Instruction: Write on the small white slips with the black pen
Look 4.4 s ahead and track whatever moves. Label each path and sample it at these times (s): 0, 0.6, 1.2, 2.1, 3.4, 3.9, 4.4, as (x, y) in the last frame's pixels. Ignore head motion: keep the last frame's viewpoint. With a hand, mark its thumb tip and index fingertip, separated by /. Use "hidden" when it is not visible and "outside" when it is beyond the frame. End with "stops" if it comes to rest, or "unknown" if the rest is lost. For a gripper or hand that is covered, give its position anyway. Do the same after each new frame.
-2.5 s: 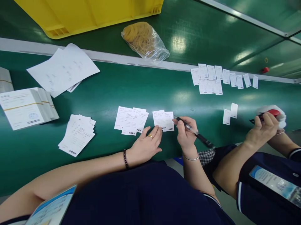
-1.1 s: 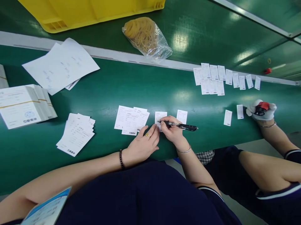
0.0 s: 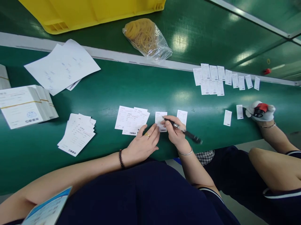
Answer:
black pen: (183, 131) (161, 141) (161, 142) (158, 134) (168, 123) (166, 124) (166, 124)
small white slip: (161, 121) (174, 118) stops
thin bunch of white slips: (142, 119) (140, 120) (150, 124) stops
left hand: (159, 145)/(160, 132) (134, 145)/(135, 132) (141, 145)/(143, 131) (144, 137)/(146, 125) (149, 145)/(148, 130) stops
right hand: (166, 123)/(163, 119) (157, 133)/(152, 130) (157, 138)/(151, 135) (150, 136)/(152, 129) (152, 121)/(152, 121) (150, 122)/(150, 123) (150, 122)/(149, 123)

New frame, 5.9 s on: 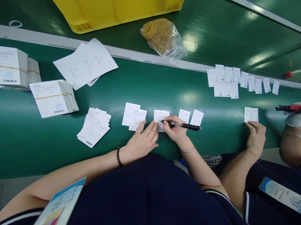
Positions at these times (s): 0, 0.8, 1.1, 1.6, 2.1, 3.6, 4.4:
black pen: (182, 125) (178, 136) (148, 135) (148, 132) (163, 118) (152, 118) (157, 117)
thin bunch of white slips: (162, 121) (158, 122) (153, 115) stops
thin bunch of white slips: (135, 117) (134, 118) (139, 120) (141, 119) (141, 119) stops
left hand: (158, 143)/(158, 129) (135, 143)/(135, 131) (137, 143)/(136, 128) (141, 145)/(140, 131) stops
right hand: (165, 121)/(164, 123) (162, 128)/(160, 119) (143, 132)/(140, 125) (150, 125)/(139, 124) (152, 116)/(145, 112) (139, 119)/(138, 120) (142, 118)/(141, 119)

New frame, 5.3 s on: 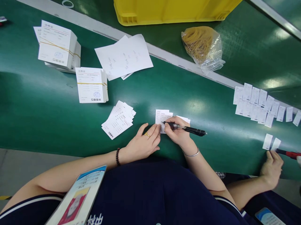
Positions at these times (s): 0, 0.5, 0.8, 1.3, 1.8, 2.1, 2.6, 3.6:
black pen: (185, 128) (188, 128) (200, 151) (205, 164) (245, 172) (228, 178) (217, 195) (217, 195)
thin bunch of white slips: (184, 122) (184, 122) (184, 129) (200, 133) (254, 154) (271, 175) (271, 175) hidden
thin bunch of white slips: (163, 121) (164, 121) (165, 123) (179, 128) (232, 141) (242, 154) stops
thick pile of white slips: (119, 119) (119, 119) (119, 119) (119, 119) (119, 119) (119, 119) (131, 121) (143, 129)
left hand: (159, 146)/(159, 133) (160, 146)/(159, 133) (158, 145)/(159, 133) (165, 152)/(169, 134) (212, 160)/(221, 143) (171, 143)/(175, 126) (126, 129)/(125, 115) (133, 132)/(139, 124)
right hand: (167, 124)/(166, 125) (169, 123)/(168, 124) (187, 135)/(184, 129) (183, 144)/(180, 140) (227, 153)/(230, 148) (207, 148)/(212, 143) (162, 124)/(156, 112) (145, 131)/(147, 114)

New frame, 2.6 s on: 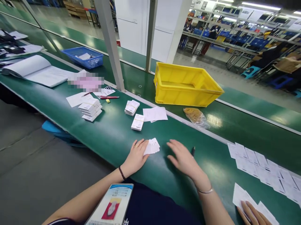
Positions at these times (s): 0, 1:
thick pile of white slips: (150, 147) (158, 153)
left hand: (145, 152)/(148, 141) (150, 154)/(156, 148)
right hand: (172, 154)/(168, 143) (158, 157)/(163, 142)

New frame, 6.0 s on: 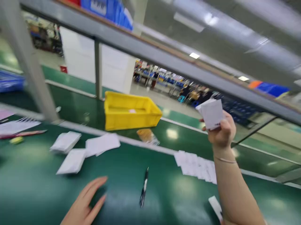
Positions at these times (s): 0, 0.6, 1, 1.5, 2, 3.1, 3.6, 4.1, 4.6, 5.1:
black pen: (144, 187) (144, 187) (144, 187) (144, 187) (144, 187) (144, 187) (144, 187) (146, 181) (151, 180) (150, 182)
thick pile of white slips: (212, 114) (101, 207) (102, 199) (105, 198) (109, 197) (111, 207) stops
white paper sheet with handwriting: (107, 142) (107, 142) (107, 142) (107, 142) (107, 142) (117, 142) (124, 151) stops
left hand: (104, 196)/(107, 181) (94, 216)/(100, 194) (97, 210)/(99, 180) (100, 206)/(99, 175) (104, 191)/(107, 182) (110, 196)/(113, 188) (105, 183)/(110, 173) (108, 176)/(112, 175) (103, 178)/(111, 175) outside/(119, 176)
right hand: (214, 121)/(211, 112) (106, 215)/(104, 191) (116, 193)/(122, 170) (103, 209)/(106, 188) (122, 189)/(120, 188) (112, 156)/(116, 157) (119, 166)/(121, 161) (146, 187)/(144, 181) (146, 184)/(142, 178) (147, 191)/(150, 180)

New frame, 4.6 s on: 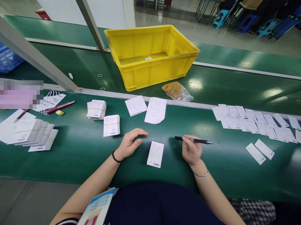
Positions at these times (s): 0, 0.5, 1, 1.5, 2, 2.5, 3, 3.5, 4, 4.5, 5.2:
black pen: (193, 140) (192, 142) (190, 141) (189, 145) (177, 150) (173, 150) (174, 152) (172, 152) (171, 153) (171, 153) (175, 148)
thick pile of white slips: (155, 154) (156, 154) (162, 151) stops
left hand: (143, 141)/(148, 135) (151, 169)/(156, 135) (160, 162)/(159, 136) (157, 176)/(161, 151) (157, 167)/(159, 161) (156, 164)/(159, 161) stops
right hand: (185, 141)/(181, 137) (189, 147)/(192, 139) (195, 143)/(189, 132) (190, 143)/(188, 144) (166, 151)/(166, 149) (164, 151)/(163, 150) (163, 152)/(163, 154) (162, 152)/(161, 155) (161, 152)/(161, 155) (161, 152)/(161, 155) (169, 145)/(166, 140)

